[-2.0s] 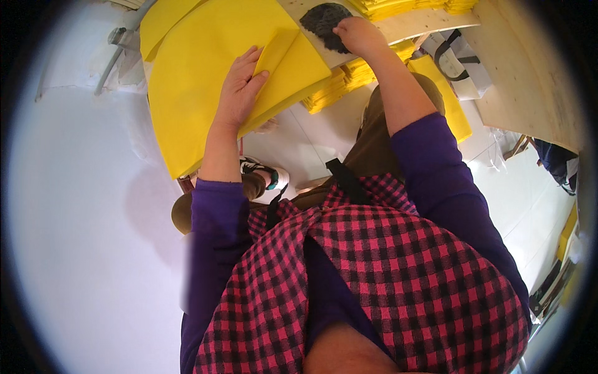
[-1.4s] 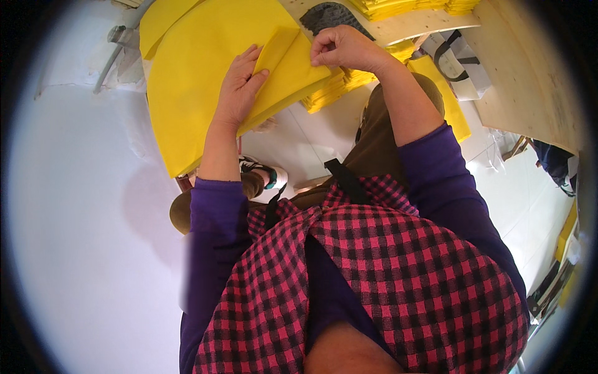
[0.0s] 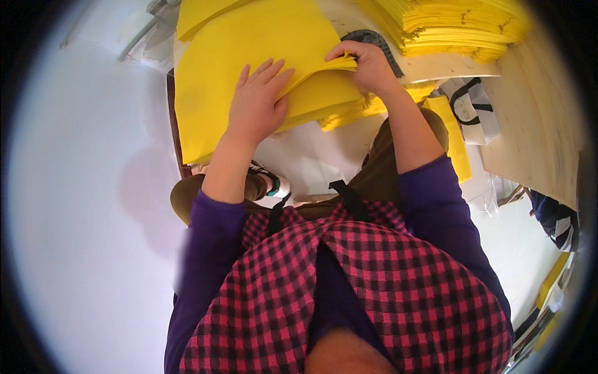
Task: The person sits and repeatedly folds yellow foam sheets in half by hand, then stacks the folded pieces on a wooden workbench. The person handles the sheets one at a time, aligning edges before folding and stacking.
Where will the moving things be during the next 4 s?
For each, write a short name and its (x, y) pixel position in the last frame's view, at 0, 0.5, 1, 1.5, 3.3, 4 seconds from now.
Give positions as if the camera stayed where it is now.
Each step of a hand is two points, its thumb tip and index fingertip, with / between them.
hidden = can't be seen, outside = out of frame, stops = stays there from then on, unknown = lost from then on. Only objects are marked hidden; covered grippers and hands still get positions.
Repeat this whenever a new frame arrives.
bunch of yellow foam sheets: (257, 56) (246, 62) (244, 64) (253, 56) (258, 58) (251, 60)
left hand: (281, 97)/(291, 71) (186, 147)/(196, 121) (188, 144)/(196, 122) (271, 98)/(262, 68) (283, 93)/(284, 85) (288, 106)/(284, 81)
right hand: (336, 71)/(331, 59) (334, 69)/(331, 60) (335, 67)/(334, 60) (329, 64)/(330, 59) (344, 67)/(339, 34) (323, 85)/(320, 33)

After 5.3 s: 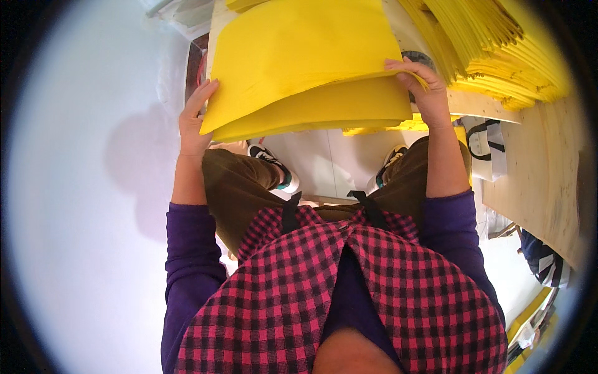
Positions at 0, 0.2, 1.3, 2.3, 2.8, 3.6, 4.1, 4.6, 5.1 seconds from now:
bunch of yellow foam sheets: (299, 49) (303, 50) (303, 50) (301, 45) (302, 47) (311, 45) (309, 45) (302, 45) (299, 45)
left hand: (220, 103)/(218, 83) (219, 98)/(222, 84) (213, 84)/(218, 79) (214, 78)/(220, 74) (207, 80)/(215, 83) (214, 83)/(217, 93) (216, 85)/(215, 96) (219, 84)/(218, 95) (222, 82)/(221, 93)
right hand: (397, 74)/(392, 66) (401, 73)/(396, 65) (397, 51)/(397, 45) (389, 46)/(390, 43) (391, 46)/(391, 43) (390, 57)/(399, 53) (399, 52)/(408, 44) (290, 76)/(296, 46) (296, 75)/(311, 44)

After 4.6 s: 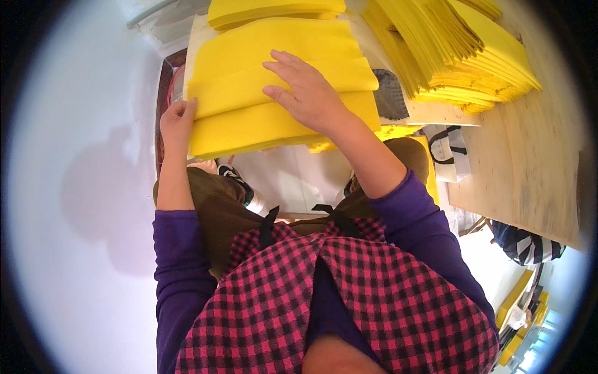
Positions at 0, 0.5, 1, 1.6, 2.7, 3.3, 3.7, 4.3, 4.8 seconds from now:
left hand: (193, 100)/(192, 112) (197, 98)/(194, 110) (191, 93)/(187, 96) (307, 80)/(293, 60) unknown

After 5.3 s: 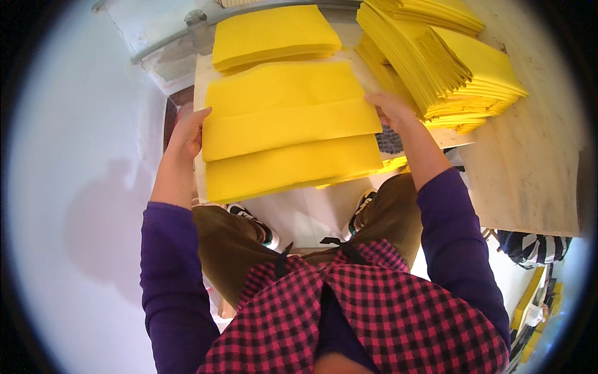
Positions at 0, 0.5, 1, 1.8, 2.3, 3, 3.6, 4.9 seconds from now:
bunch of yellow foam sheets: (288, 107) (281, 116) (282, 117) (287, 127) (288, 131) (296, 129) (294, 127) (287, 130)
left hand: (209, 110)/(215, 108) (204, 122)/(208, 120) (208, 104)/(210, 102) (201, 133)/(204, 124) (244, 90)/(244, 85) (273, 122)/(267, 109) (271, 124)/(267, 112) (267, 133)/(244, 113)
right hand: (365, 95)/(363, 100) (356, 92)/(357, 96) (343, 75)/(347, 77) (356, 97)/(357, 95) (354, 98)/(357, 96) (370, 92)/(365, 88) (290, 104)/(300, 81) (300, 113)/(320, 88)

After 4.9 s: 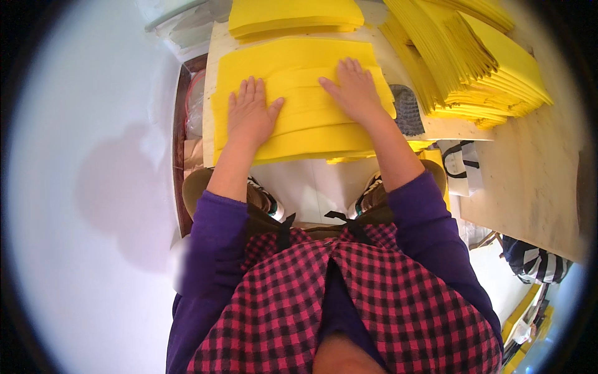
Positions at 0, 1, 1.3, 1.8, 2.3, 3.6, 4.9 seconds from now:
bunch of yellow foam sheets: (301, 99) (296, 100) (295, 98) (299, 98) (300, 101) outside (511, 60)
left hand: (279, 100)/(257, 79) (252, 103)/(228, 88) (255, 86)/(233, 72) (233, 96)/(228, 84) (229, 94)/(225, 88) outside (485, 60)/(498, 47)

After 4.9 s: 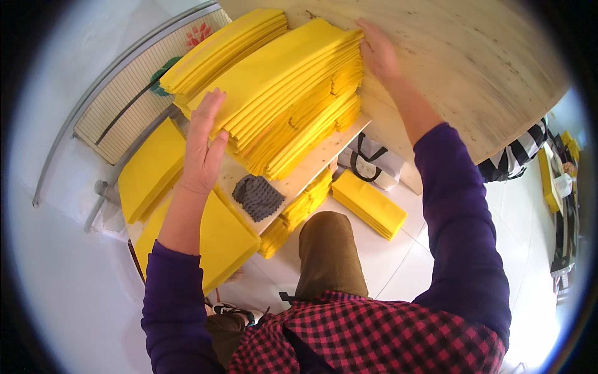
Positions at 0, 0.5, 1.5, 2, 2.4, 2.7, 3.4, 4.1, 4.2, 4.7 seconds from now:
left hand: (224, 129)/(225, 98) (213, 111)/(202, 89) (220, 105)/(207, 85) (219, 106)/(205, 85) (220, 104)/(208, 85) (220, 103)/(207, 85) (206, 136)/(190, 107) (190, 313)/(168, 297) (199, 327)/(180, 314) (215, 330)/(201, 318)

